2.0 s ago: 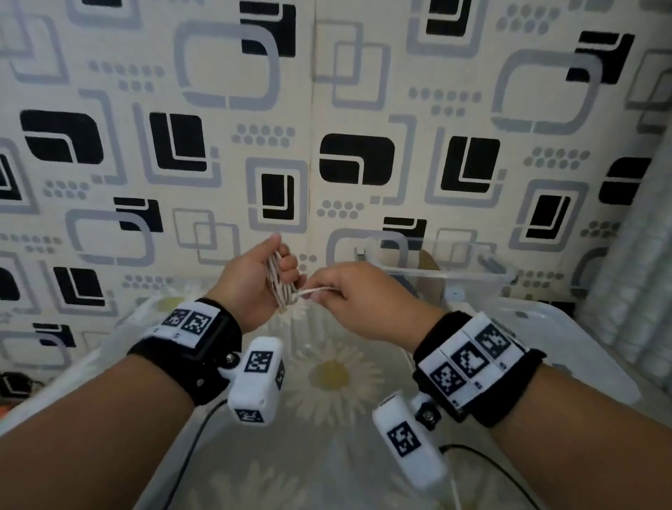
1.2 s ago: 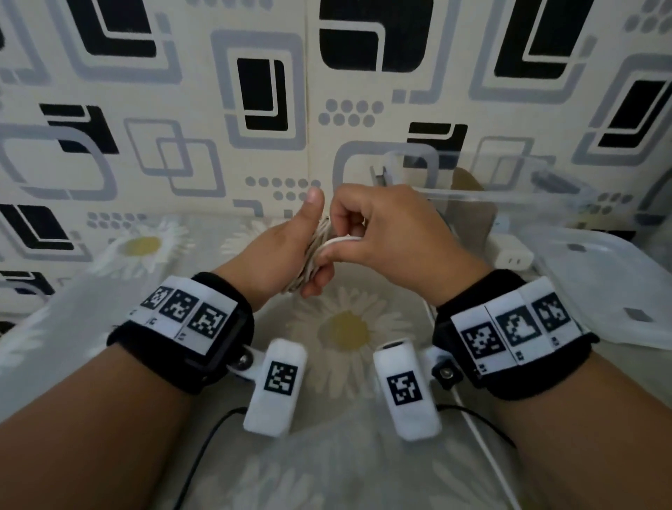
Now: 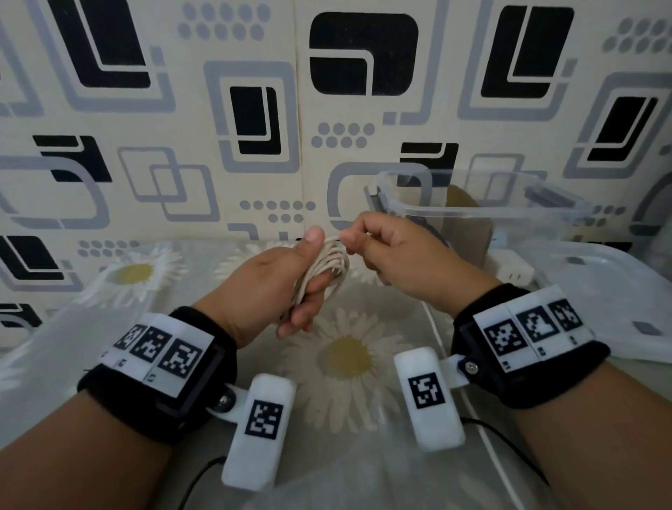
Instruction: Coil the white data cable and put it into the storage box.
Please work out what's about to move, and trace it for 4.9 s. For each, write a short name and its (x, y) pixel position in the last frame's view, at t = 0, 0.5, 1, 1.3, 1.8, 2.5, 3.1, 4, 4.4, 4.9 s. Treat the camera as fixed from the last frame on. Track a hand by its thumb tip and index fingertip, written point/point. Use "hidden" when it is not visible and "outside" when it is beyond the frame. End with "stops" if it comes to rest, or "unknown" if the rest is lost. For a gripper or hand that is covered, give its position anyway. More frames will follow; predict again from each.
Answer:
white data cable: (326, 269) (316, 265) (321, 261) (323, 262) (319, 267) (219, 233) (273, 252) (309, 267) (287, 267) (285, 258)
left hand: (328, 225)/(315, 292) (289, 195)/(294, 258) (295, 202)/(315, 243) (296, 207)/(317, 231) (294, 207)/(296, 244) (173, 198)/(176, 224) (262, 204)/(285, 227) (345, 273)/(319, 293) (284, 205)/(283, 260) (261, 196)/(266, 244)
right hand: (338, 230)/(351, 253) (344, 215)/(320, 281) (333, 226)/(321, 244) (330, 225)/(330, 248) (315, 242)/(316, 254) (323, 291)/(312, 289) (312, 300)/(294, 295) (319, 266)/(336, 256) (317, 265)/(329, 260) (330, 253)/(338, 270)

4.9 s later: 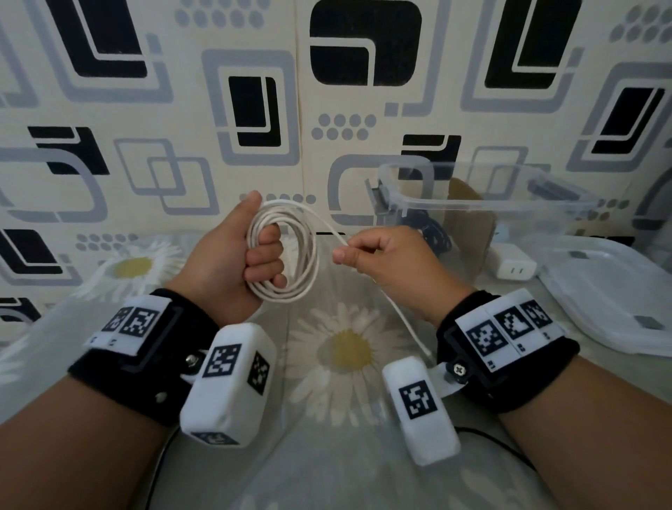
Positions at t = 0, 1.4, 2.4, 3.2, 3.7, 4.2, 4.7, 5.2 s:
white data cable: (285, 251) (306, 273) (311, 267) (308, 265) (314, 275) (320, 283) (346, 238) (380, 201)
left hand: (260, 188)/(266, 236) (289, 202)/(280, 264) (288, 197)/(290, 258) (286, 199)/(288, 259) (295, 206)/(296, 264) (297, 208)/(315, 268) (322, 258)/(311, 231) (348, 293)/(347, 291)
right hand: (331, 246)/(339, 263) (328, 240)/(315, 246) (346, 231)/(333, 228) (331, 214)/(323, 239) (322, 241)/(322, 251) (318, 242)/(311, 243) (368, 195)/(356, 209) (412, 166)/(404, 168)

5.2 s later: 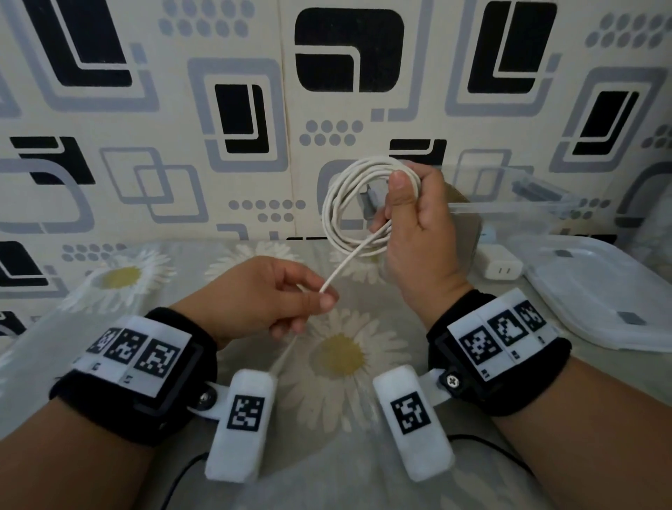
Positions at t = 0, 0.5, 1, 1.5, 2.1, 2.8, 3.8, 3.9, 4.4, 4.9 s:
white data cable: (368, 206) (334, 241) (326, 256) (322, 262) (308, 252) (305, 261) (394, 144) (427, 111) (453, 123) (428, 183)
left hand: (337, 298)/(338, 296) (300, 249)/(295, 244) (300, 280)/(324, 254) (306, 268)/(311, 240) (294, 222)/(302, 233) (292, 224)/(303, 247) (318, 81)/(336, 121) (333, 71)/(347, 109) (403, 101)/(399, 118) (405, 138)/(415, 169)
right hand: (398, 171)/(390, 173) (352, 202)/(345, 210) (344, 211)/(336, 222) (343, 222)/(323, 231) (338, 232)/(326, 248) (335, 230)/(316, 252) (416, 118)/(408, 144) (440, 91)/(431, 122) (442, 96)/(450, 98) (405, 165)/(405, 170)

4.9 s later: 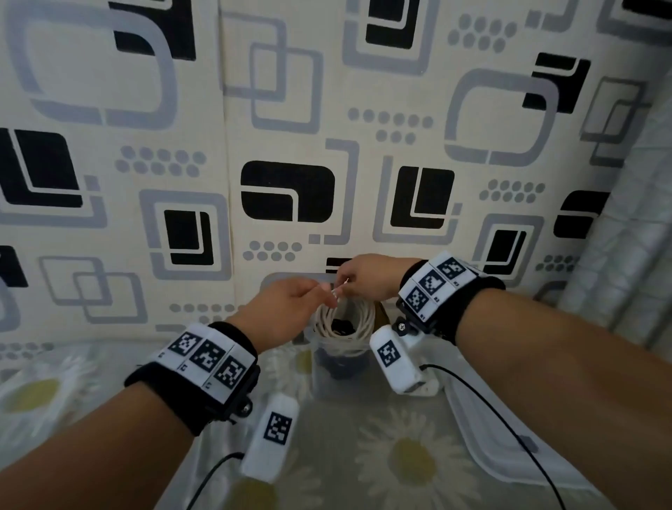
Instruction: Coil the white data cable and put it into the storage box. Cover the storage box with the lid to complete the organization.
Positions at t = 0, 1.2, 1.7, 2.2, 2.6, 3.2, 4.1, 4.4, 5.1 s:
white data cable: (344, 324) (232, 440) stops
clear plastic storage box: (368, 352) (374, 346) (378, 346) (370, 348) (330, 367) (297, 396) (301, 404) stops
white lid with gray handle: (509, 421) (509, 421) (509, 421) (509, 421) (509, 421) (509, 421) (509, 421) (509, 421) (536, 430)
left hand: (327, 279)/(338, 303) (319, 303)/(300, 286) (320, 314)/(313, 302) (301, 322)/(305, 310) (242, 344)/(248, 328) (187, 388)/(198, 367) (325, 309)/(327, 280) (543, 374)/(559, 347) (510, 440)/(482, 430)
right hand: (335, 289)/(337, 288) (417, 260)/(419, 260) (449, 301)/(438, 308) (442, 311)/(434, 311) (412, 325)/(405, 323) (380, 363)/(375, 354) (470, 343)/(469, 345) (546, 387)/(544, 381) (582, 424)/(571, 425)

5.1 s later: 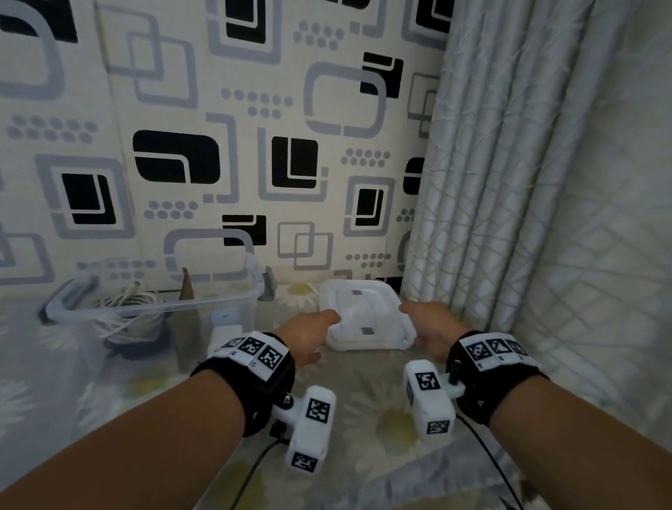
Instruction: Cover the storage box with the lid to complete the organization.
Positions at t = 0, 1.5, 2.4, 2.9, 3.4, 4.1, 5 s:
white lid with gray handle: (364, 313) (244, 216) (163, 250) (171, 270) (172, 277) stops
left hand: (339, 316)/(332, 321) (166, 201)/(179, 191) (61, 243)/(65, 241) (78, 264)/(77, 283) (86, 272)/(80, 267) (88, 276)/(83, 271) (84, 279)/(70, 250)
right hand: (398, 308)/(397, 314) (325, 222)/(341, 216) (246, 234)/(254, 238) (250, 257)/(262, 280) (247, 259)/(246, 257) (245, 265)/(243, 265) (248, 264)/(254, 261)

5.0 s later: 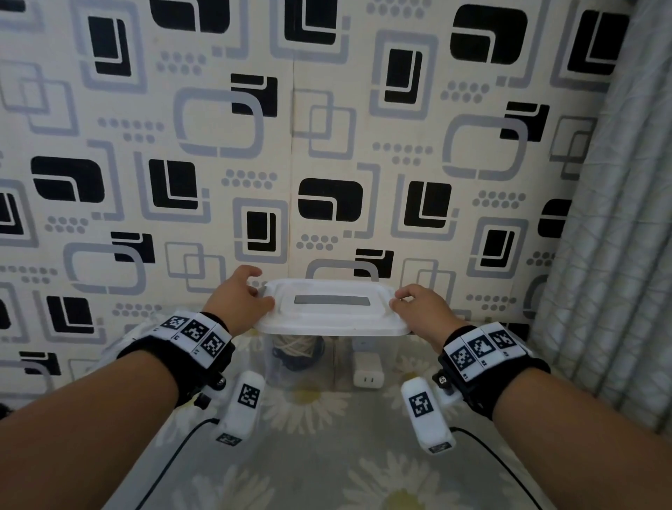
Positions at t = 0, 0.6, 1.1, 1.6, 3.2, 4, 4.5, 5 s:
clear plastic storage box: (332, 355) (332, 355) (332, 355) (332, 355) (331, 356) (331, 351) (301, 334) (243, 326)
white lid with gray handle: (332, 305) (332, 305) (338, 304) (328, 302) (330, 306) (330, 306) (297, 290) (236, 284)
left hand: (270, 297)/(259, 272) (272, 295)/(266, 270) (337, 300)/(337, 290) (378, 307)/(379, 296) (253, 272)/(251, 279) (278, 305)/(289, 327) (238, 290)/(241, 306) (178, 285)/(187, 298)
right hand: (393, 297)/(395, 294) (392, 298)/(394, 294) (391, 301)/(410, 293) (388, 307)/(395, 310) (394, 293)/(388, 322) (389, 311)/(381, 323) (354, 295)/(347, 309) (290, 288)/(282, 298)

